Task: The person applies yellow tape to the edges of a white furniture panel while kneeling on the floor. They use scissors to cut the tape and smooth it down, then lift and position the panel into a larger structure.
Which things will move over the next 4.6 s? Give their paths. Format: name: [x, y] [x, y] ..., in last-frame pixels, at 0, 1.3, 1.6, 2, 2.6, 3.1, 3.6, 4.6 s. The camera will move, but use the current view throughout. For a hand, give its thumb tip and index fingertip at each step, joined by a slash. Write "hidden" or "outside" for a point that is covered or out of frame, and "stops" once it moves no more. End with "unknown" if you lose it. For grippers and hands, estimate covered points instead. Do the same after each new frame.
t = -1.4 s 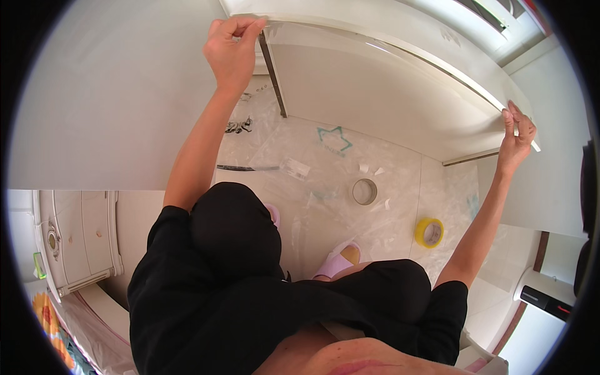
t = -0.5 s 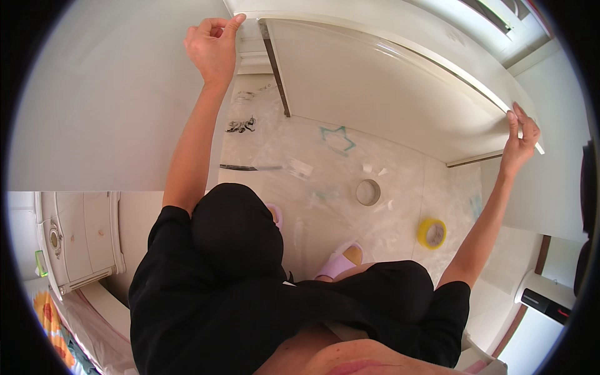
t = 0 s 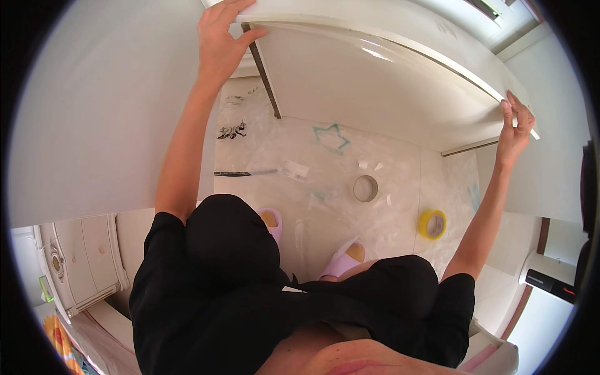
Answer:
left hand: [262, 33]/[250, 2] [273, 29]/[281, 3] outside [489, 47]/[465, 32] [490, 54]/[474, 56] [493, 59]/[478, 61] [493, 59]/[479, 61] [434, 19]/[422, 23]
right hand: [502, 101]/[506, 93] [379, 49]/[395, 25] [392, 54]/[413, 31] [424, 54]/[455, 49] [507, 105]/[522, 123] [508, 123]/[518, 135] [531, 146]/[534, 147] [413, 72]/[445, 73]

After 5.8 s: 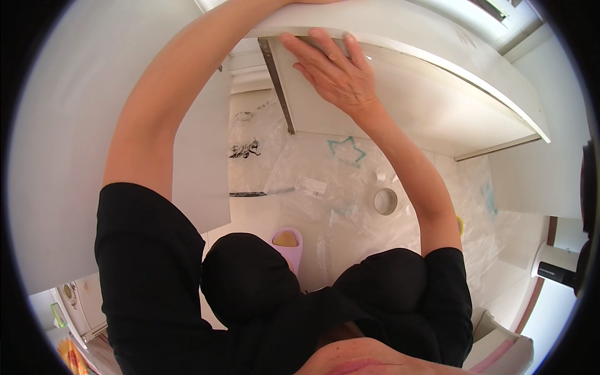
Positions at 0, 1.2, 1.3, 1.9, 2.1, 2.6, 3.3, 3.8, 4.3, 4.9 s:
yellow tape roll: [459, 225] [459, 225] [459, 225] [459, 225] [459, 225] [459, 225] [452, 229] [462, 221] [452, 221] [448, 207]
left hand: outside outside outside outside outside [382, 38]/[402, 19] [378, 20]/[387, 6] [450, 142]/[469, 134] [438, 207]/[430, 202] [433, 189]/[427, 178]
right hand: [302, 61]/[287, 39] [321, 66]/[316, 29] [331, 68]/[330, 29] [481, 97]/[511, 88] [506, 111]/[531, 108] [513, 112]/[517, 101] [450, 219]/[454, 217] [447, 235]/[448, 219] [433, 231]/[426, 210] [424, 214]/[420, 197]

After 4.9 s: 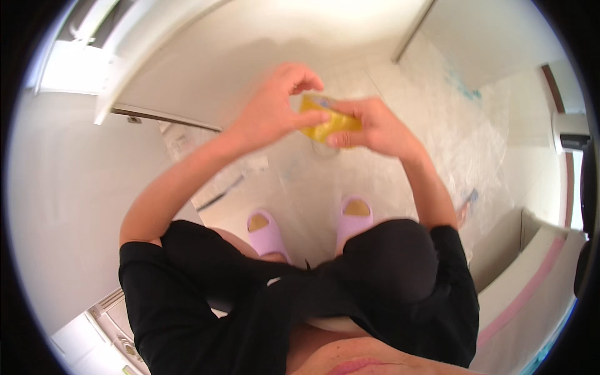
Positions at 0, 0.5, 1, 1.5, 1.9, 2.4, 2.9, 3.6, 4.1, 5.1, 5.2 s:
yellow tape roll: [329, 120] [333, 112] [329, 113] [427, 103] [458, 93] [534, 179] [537, 239] [429, 117] [422, 142] stops
clear tape strip: hidden hidden [289, 109] [241, 108] [284, 73] [337, 210] [268, 295] [230, 292] [232, 293] outside [249, 6]
left hand: [324, 108]/[312, 101] [321, 109]/[312, 110] [272, 95]/[268, 101] [93, 145]/[94, 148] [86, 142]/[88, 146] [80, 172]/[81, 169] [77, 172]/[79, 172] [84, 172]/[86, 169] [89, 166]/[92, 165] [107, 126]/[109, 127] [107, 119]/[109, 119]
right hand: [327, 141]/[324, 124] [314, 127]/[331, 119] [321, 136]/[335, 118] [427, 110]/[429, 101] [458, 93]/[450, 77] [529, 215]/[545, 192] [511, 306]/[527, 308] [430, 115]/[434, 112] [406, 151]/[419, 120] outside outside

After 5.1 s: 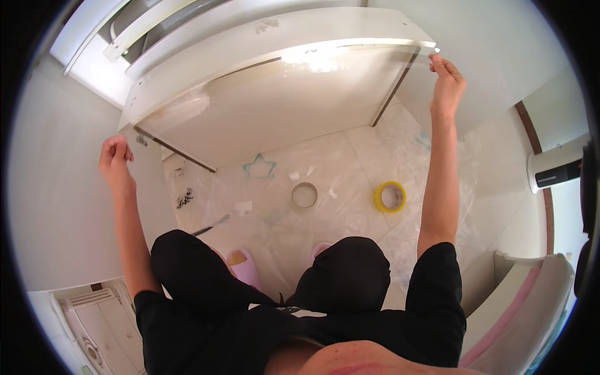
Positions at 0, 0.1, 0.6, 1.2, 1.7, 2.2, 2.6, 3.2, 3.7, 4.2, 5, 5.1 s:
clear tape strip: [267, 70] [261, 73] [271, 60] [268, 59] [266, 60] [265, 59] [265, 58] [265, 59] [267, 59] [268, 58] stops
left hand: [122, 138]/[124, 140] [124, 132]/[125, 133] [128, 117]/[128, 120] [126, 115]/[126, 122] [126, 114]/[125, 122] [127, 114]/[124, 122] [127, 114]/[124, 124] [127, 115]/[122, 124] [127, 118]/[117, 114] [128, 118]/[118, 120] [199, 98]/[200, 76] [196, 98]/[198, 78]
right hand: [435, 56]/[431, 58] [434, 52]/[432, 55] [432, 46]/[432, 46] [422, 43]/[422, 53] [415, 41]/[417, 50] [415, 40]/[418, 50] [416, 41]/[418, 53] [417, 40]/[417, 50] [417, 41]/[420, 52] [426, 40]/[432, 51] [222, 103]/[217, 70] [219, 103]/[219, 66]

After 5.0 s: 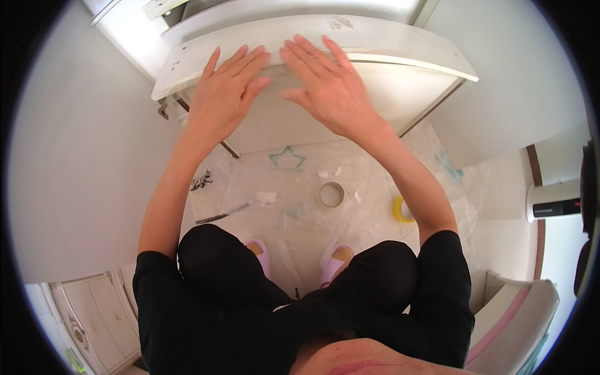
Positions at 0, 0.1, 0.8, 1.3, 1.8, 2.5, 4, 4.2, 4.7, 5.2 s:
left hand: [260, 79]/[263, 57] [257, 79]/[261, 58] [250, 74]/[256, 57] [372, 47]/[368, 23] [418, 39]/[403, 14] [402, 72]/[412, 43] [166, 78]/[176, 71] [185, 88]/[177, 68] [190, 92]/[179, 68] [183, 99]/[178, 72]
right hand: [286, 91]/[289, 55] [282, 90]/[290, 52] [470, 78]/[470, 66] [442, 69]/[439, 55] [439, 67]/[438, 55] [434, 73]/[443, 60] [249, 53]/[251, 35] [230, 72]/[233, 51] [193, 86]/[186, 65] [191, 87]/[183, 68]

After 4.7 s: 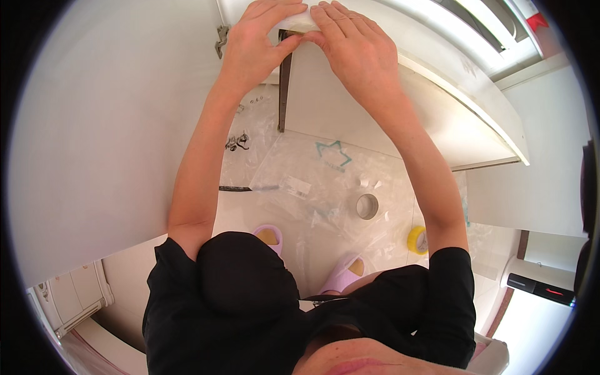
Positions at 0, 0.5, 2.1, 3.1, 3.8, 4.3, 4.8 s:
pink-handled scissors: hidden hidden hidden [410, 298] [413, 301] [407, 299] [459, 283]
left hand: [296, 38]/[304, 5] [286, 42]/[300, 8] [263, 19]/[278, 3] [253, 7]/outside [248, 4]/outside [254, 19]/[265, 0] [276, 26]/[290, 9]
right hand: [315, 35]/[323, 7] [313, 35]/[323, 9] [405, 69]/[413, 51] [411, 310]/[410, 313] [409, 311]/[404, 302] [410, 290]/[408, 291] [448, 286]/[448, 281]

